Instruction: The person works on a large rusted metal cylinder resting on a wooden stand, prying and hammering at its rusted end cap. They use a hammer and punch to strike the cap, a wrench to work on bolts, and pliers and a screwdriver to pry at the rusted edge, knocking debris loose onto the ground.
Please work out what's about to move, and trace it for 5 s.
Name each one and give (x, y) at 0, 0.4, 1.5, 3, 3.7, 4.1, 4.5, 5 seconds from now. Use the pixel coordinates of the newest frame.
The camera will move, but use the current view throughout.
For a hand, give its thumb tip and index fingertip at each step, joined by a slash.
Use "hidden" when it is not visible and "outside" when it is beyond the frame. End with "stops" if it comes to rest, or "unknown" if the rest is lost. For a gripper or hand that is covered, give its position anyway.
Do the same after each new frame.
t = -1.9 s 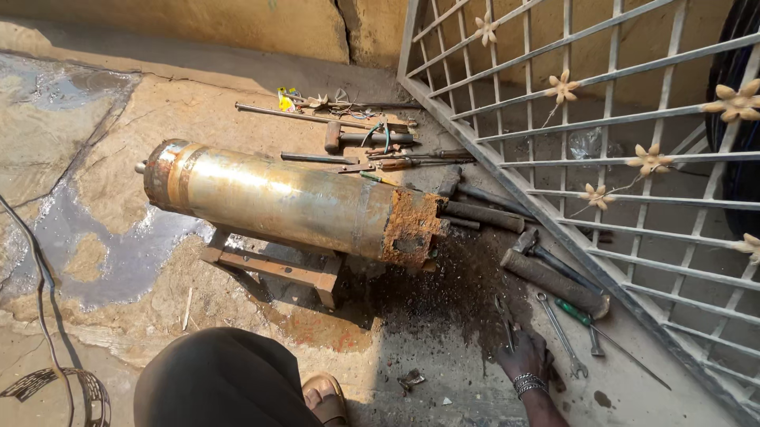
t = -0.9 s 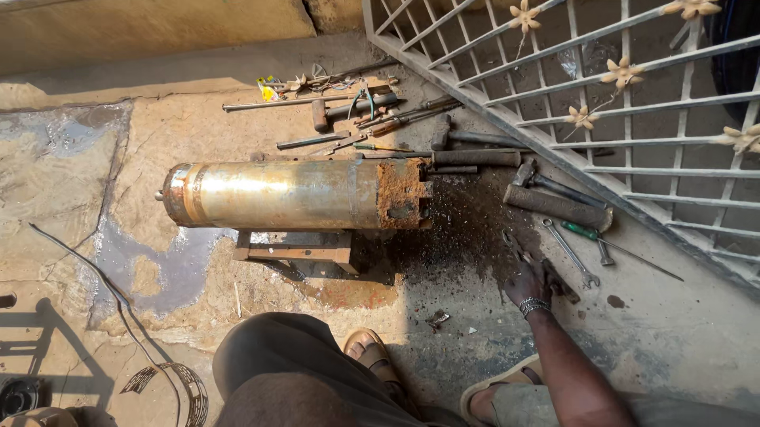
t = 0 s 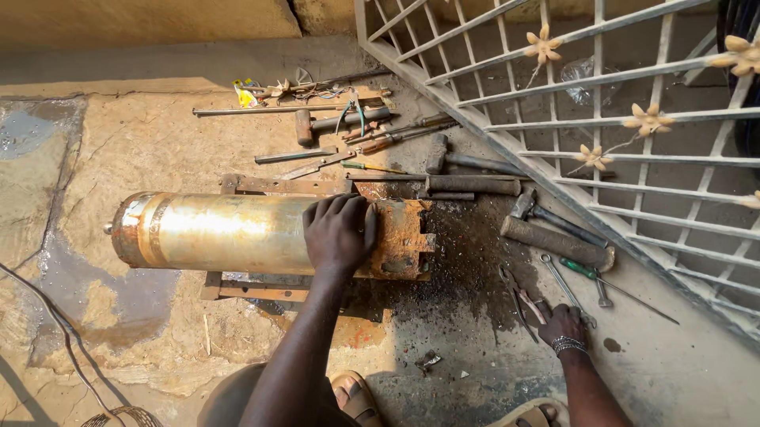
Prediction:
steel chisel punch: (551, 316) (547, 274) (488, 154) (454, 185) (453, 207) (518, 217) (455, 213) (458, 207)
right hand: (539, 318)/(557, 304) (530, 269)/(536, 266) (466, 151)/(478, 151) (459, 171)/(460, 177) (466, 197)/(468, 202) (493, 205)/(489, 206) (459, 206)/(459, 214) (468, 202)/(467, 203)

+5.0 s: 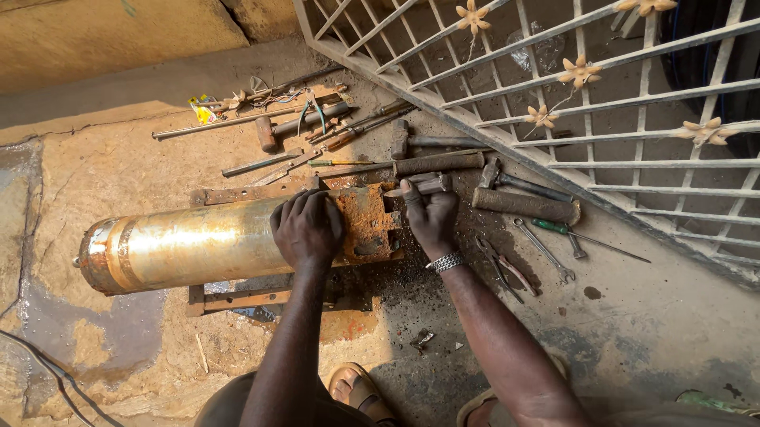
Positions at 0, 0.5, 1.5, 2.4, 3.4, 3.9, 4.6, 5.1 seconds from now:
steel chisel punch: (419, 186) (409, 185) (418, 174) (432, 227) (442, 237) (457, 261) (417, 246) (410, 241)
right hand: (425, 179)/(426, 180) (405, 173)/(409, 176) (421, 170)/(460, 141) (434, 227)/(464, 211) (451, 230)/(486, 213) (428, 255)/(464, 247) (415, 237)/(438, 220) (421, 234)/(441, 225)

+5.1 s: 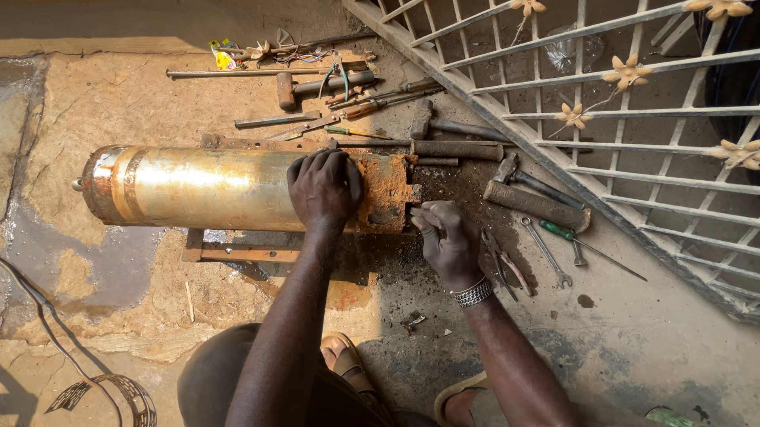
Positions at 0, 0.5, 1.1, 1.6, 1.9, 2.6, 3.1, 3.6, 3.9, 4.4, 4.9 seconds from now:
steel chisel punch: (427, 217) (435, 216) (444, 197) (468, 203) (446, 191) (442, 174) (458, 192) (433, 192) (459, 171) (401, 162) (372, 113)
left hand: (346, 159)/(343, 158) (346, 160)/(343, 158) (342, 162)/(339, 159) (333, 170)/(332, 167) (329, 170)/(329, 168) (329, 168)/(327, 168) (326, 167)/(325, 168) (323, 169)/(323, 169) (327, 157)/(320, 165) (413, 154)/(413, 171) (387, 117)/(397, 107)
right hand: (439, 212)/(463, 205) (437, 215)/(456, 203) (457, 187)/(487, 167) (462, 197)/(494, 198) (454, 193)/(491, 185) (445, 168)/(472, 163) (459, 189)/(480, 189) (442, 190)/(467, 184) (454, 167)/(495, 151) (492, 182)/(487, 173) (522, 192)/(525, 180)

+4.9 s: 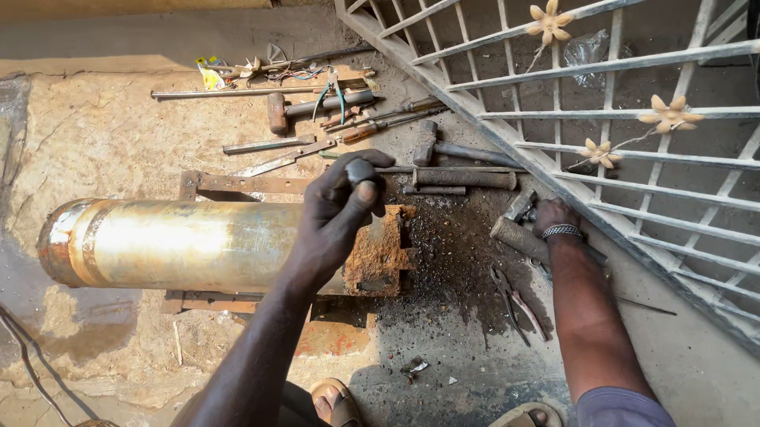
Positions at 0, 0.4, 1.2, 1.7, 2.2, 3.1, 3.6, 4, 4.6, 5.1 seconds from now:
steel chisel punch: (360, 174) (491, 242) (486, 215) (487, 205) (479, 180) (459, 195) (459, 185) (463, 201) (474, 235) (453, 192)
small sledgehammer with steel handle: (534, 215) (605, 235) (624, 353) (586, 317) (569, 350) outside (568, 319) (536, 336) outside (540, 337)
left hand: (377, 182)/(390, 163) (515, 255)/(527, 236) (530, 231)/(515, 217) (522, 217)/(521, 201) (493, 203)/(502, 167) (481, 227)/(484, 192) (478, 213)/(461, 202) (477, 228)/(471, 214) (481, 255)/(485, 234) (471, 218)/(457, 208)
right hand: (539, 220)/(542, 206) (590, 231)/(588, 233) (647, 344)/(614, 330) (587, 295)/(561, 295) (576, 330)/(549, 325) outside/(749, 371) (565, 302)/(544, 301) (532, 322)/(516, 319) (729, 409)/(669, 330) (526, 315)/(516, 318)

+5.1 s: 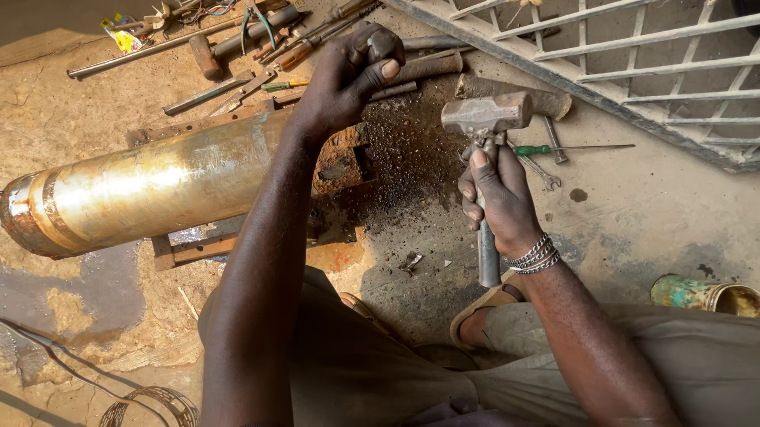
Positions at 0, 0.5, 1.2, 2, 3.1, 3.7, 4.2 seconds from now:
steel chisel punch: (379, 49) (402, 83) (405, 110) (501, 194) hidden hidden hidden
small sledgehammer with steel handle: (487, 157) (484, 161) (512, 150) (536, 191) hidden hidden hidden
silver combination wrench: (536, 167) (536, 167) (536, 167) (536, 167) (367, 7) (361, 31) (342, 24)
left hand: (402, 69)/(388, 68) (416, 104)/(414, 88) (452, 130)/(454, 114) (517, 204)/(502, 196) (313, 85)/(308, 93) (324, 81)/(316, 89) (321, 80)/(315, 92)
right hand: (478, 153)/(472, 163) (476, 156)/(468, 165) (501, 147)/(496, 155) (536, 189)/(539, 171) outside outside outside/(351, 22)

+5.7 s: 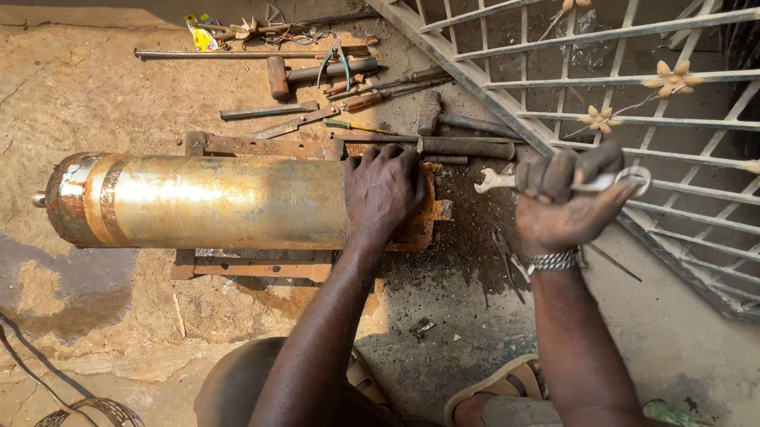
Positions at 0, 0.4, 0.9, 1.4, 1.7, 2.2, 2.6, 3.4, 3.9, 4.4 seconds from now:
silver combination wrench: (563, 180) (448, 110) (440, 131) (526, 115) (443, 118) (473, 232) (463, 110) (497, 107) (438, 126) (480, 107)
right hand: (616, 176)/(563, 175) (460, 37)/(447, 67) (442, 65)/(440, 89) (595, 69)/(543, 90) (453, 48)/(439, 76) (510, 218)/(492, 228) (488, 55)/(467, 79) (541, 73)/(499, 96) (428, 91)/(433, 101) (474, 81)/(471, 91)

